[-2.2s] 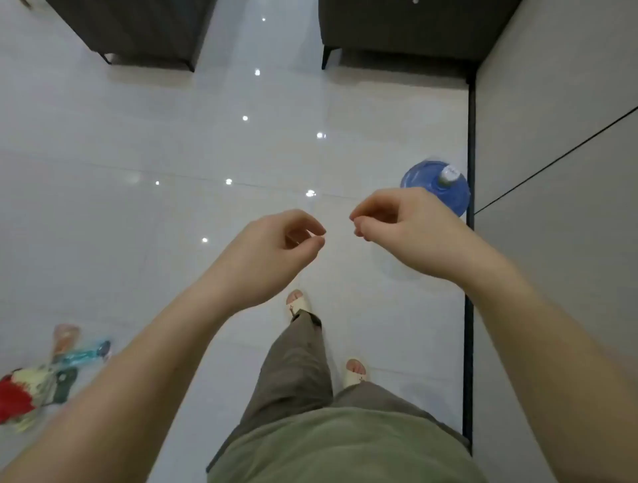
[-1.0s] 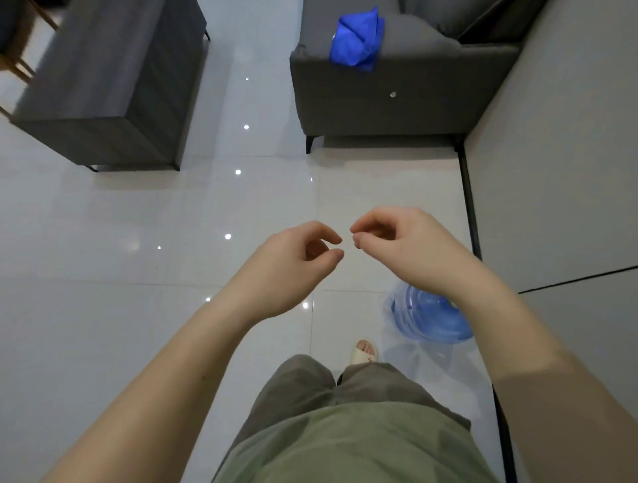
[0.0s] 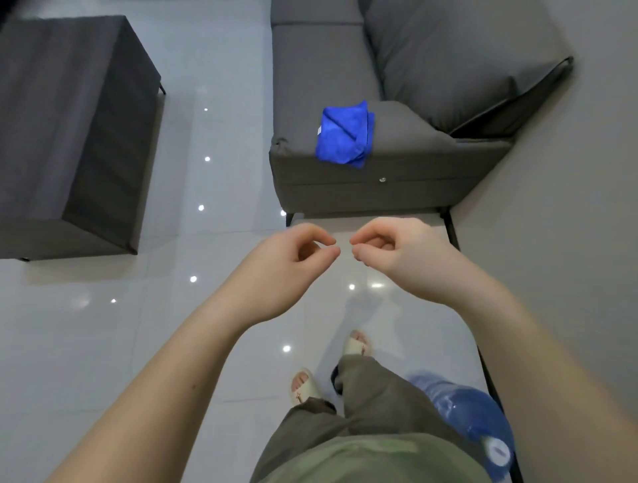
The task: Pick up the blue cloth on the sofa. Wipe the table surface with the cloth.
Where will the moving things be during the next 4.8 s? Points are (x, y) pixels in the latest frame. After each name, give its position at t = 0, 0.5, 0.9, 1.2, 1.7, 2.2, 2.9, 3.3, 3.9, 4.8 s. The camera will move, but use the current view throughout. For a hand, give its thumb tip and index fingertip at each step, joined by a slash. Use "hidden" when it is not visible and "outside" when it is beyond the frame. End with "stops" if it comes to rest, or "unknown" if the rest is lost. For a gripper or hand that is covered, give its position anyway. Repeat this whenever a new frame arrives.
blue cloth: (345, 134) (345, 134) (345, 134) (345, 134) (349, 143) (344, 153) (340, 166) (313, 144) (217, 144) (110, 164)
left hand: (338, 245)/(338, 244) (372, 101)/(370, 114) (361, 64)/(361, 71) (357, 56)/(358, 61) (354, 91)/(355, 91) (334, 100)/(345, 105) (328, 123)/(327, 124) (297, 112)/(295, 117) (186, 120)/(188, 121) (54, 133)/(54, 132)
right hand: (355, 245)/(350, 245) (373, 107)/(369, 109) (366, 68)/(362, 71) (363, 56)/(358, 59) (364, 91)/(368, 91) (354, 110)/(350, 111) (361, 121)/(362, 118) (330, 95)/(329, 95) (212, 87)/(201, 86) (82, 100)/(81, 109)

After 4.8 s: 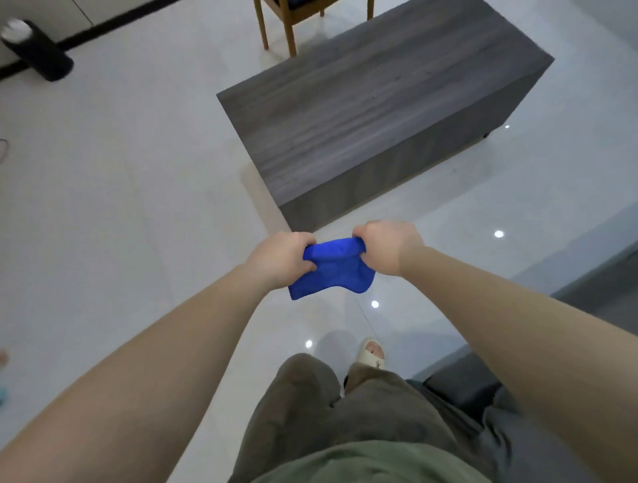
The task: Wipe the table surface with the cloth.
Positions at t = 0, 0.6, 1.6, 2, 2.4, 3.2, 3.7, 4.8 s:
blue cloth: (334, 266) (296, 199) (299, 189) (297, 195) (294, 196) (297, 198) (288, 180) (271, 154)
left hand: (308, 264)/(311, 259) (259, 182)/(266, 179) (272, 168)/(276, 165) (269, 175)/(274, 175) (263, 178)/(264, 171) (289, 190)/(284, 179) (274, 169)/(272, 162) (260, 142)/(252, 127)
right hand: (372, 248)/(363, 247) (313, 170)/(306, 169) (309, 156)/(302, 160) (304, 159)/(300, 162) (299, 166)/(291, 160) (301, 188)/(294, 170) (288, 163)/(283, 149) (271, 135)/(259, 117)

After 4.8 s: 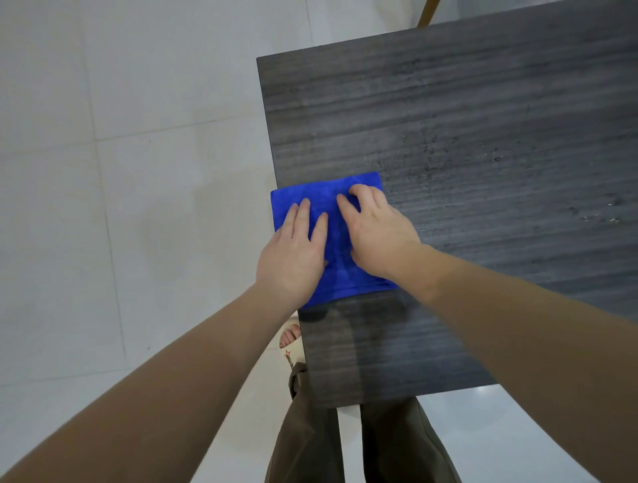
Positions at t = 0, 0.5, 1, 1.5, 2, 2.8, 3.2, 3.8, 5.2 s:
blue cloth: (334, 239) (326, 201) (320, 161) (310, 125) (307, 87) (343, 86) (355, 123) (370, 188) (395, 358)
left hand: (325, 252)/(318, 205) (325, 226)/(312, 166) (317, 184)/(304, 124) (307, 148)/(294, 84) (307, 109)/(291, 44) (346, 110)/(333, 45) (361, 148)/(345, 86) (375, 212)/(360, 153) (400, 378)/(387, 324)
right hand: (354, 243)/(342, 186) (344, 209)/(334, 146) (336, 165)/(325, 105) (324, 126)/(314, 68) (327, 82)/(317, 44) (362, 87)/(353, 49) (376, 129)/(365, 84) (393, 194)/(380, 145) (413, 365)/(407, 313)

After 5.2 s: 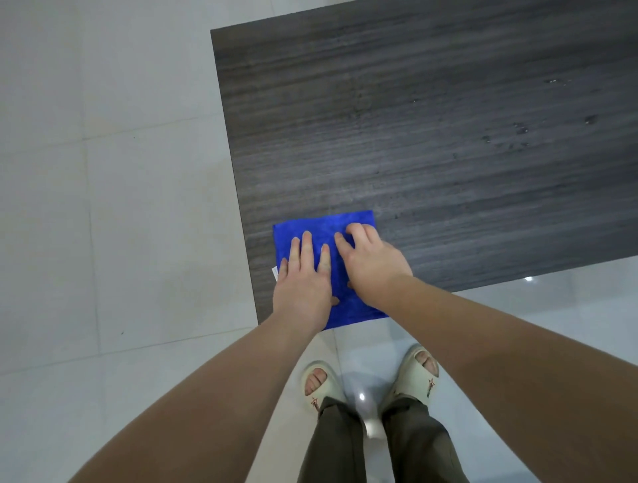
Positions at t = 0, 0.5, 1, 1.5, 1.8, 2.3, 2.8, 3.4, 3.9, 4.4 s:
blue cloth: (332, 269) (357, 288) (392, 281) (386, 246) (379, 220) (368, 184) (354, 131) (341, 79) (338, 54) (338, 34)
left hand: (338, 290)/(323, 238) (375, 303)/(346, 255) (405, 290)/(381, 248) (394, 261)/(374, 211) (388, 237)/(367, 186) (376, 201)/(354, 152) (364, 144)/(344, 101) (350, 92)/(331, 48) (347, 65)/(327, 23) (348, 47)/(325, 2)
right hand: (348, 275)/(339, 224) (372, 296)/(363, 244) (411, 283)/(397, 234) (401, 246)/(393, 199) (391, 222)/(383, 171) (381, 188)/(371, 138) (362, 121)/(358, 85) (352, 80)/(346, 37) (350, 49)/(343, 15) (349, 16)/(343, 3)

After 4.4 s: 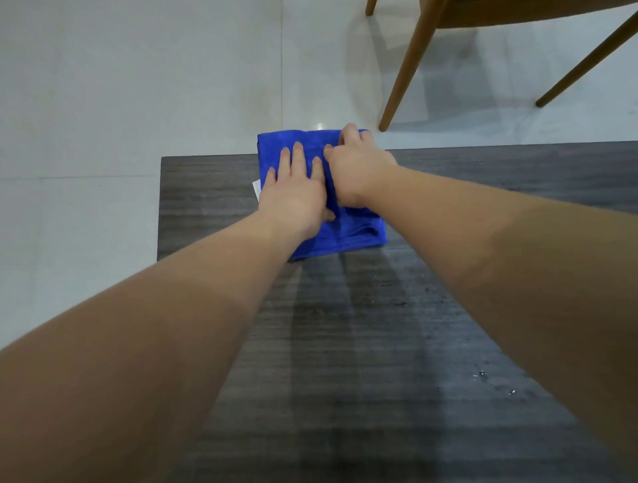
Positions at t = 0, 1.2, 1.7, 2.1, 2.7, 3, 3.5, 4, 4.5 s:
blue cloth: (322, 193) (372, 277) (376, 374) (385, 444) outside outside outside outside (449, 452)
left hand: (332, 211)/(313, 149) (385, 302)/(371, 238) (392, 402)/(376, 333) (401, 471)/(382, 399) outside outside outside outside/(454, 481) (457, 460)/(447, 399)
right hand: (337, 180)/(334, 156) (393, 286)/(389, 236) (399, 386)/(395, 325) (414, 452)/(405, 394) outside/(409, 482) outside outside outside/(471, 476) (468, 452)/(465, 391)

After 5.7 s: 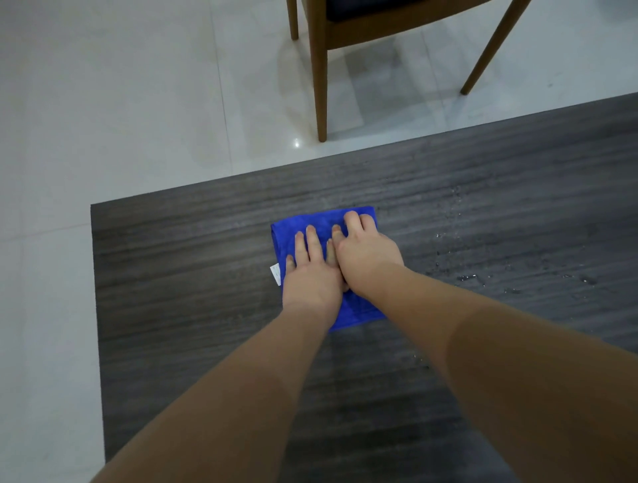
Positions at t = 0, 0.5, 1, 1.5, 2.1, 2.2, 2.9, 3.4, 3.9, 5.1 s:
blue cloth: (331, 269) (328, 234) (329, 211) (339, 188) (361, 197) (366, 210) (397, 296) (418, 376) (436, 454) outside
left hand: (339, 273)/(326, 228) (335, 241)/(323, 196) (336, 219)/(322, 175) (347, 197)/(328, 154) (372, 213)/(354, 167) (376, 225)/(358, 180) (412, 311)/(390, 262) (418, 385)/(408, 336) (446, 463)/(429, 409) outside/(487, 445)
right hand: (336, 260)/(336, 218) (336, 217)/(334, 182) (340, 208)/(334, 167) (350, 183)/(345, 153) (378, 199)/(373, 173) (384, 212)/(379, 183) (418, 300)/(411, 259) (442, 384)/(431, 336) (457, 464)/(449, 404) outside/(508, 444)

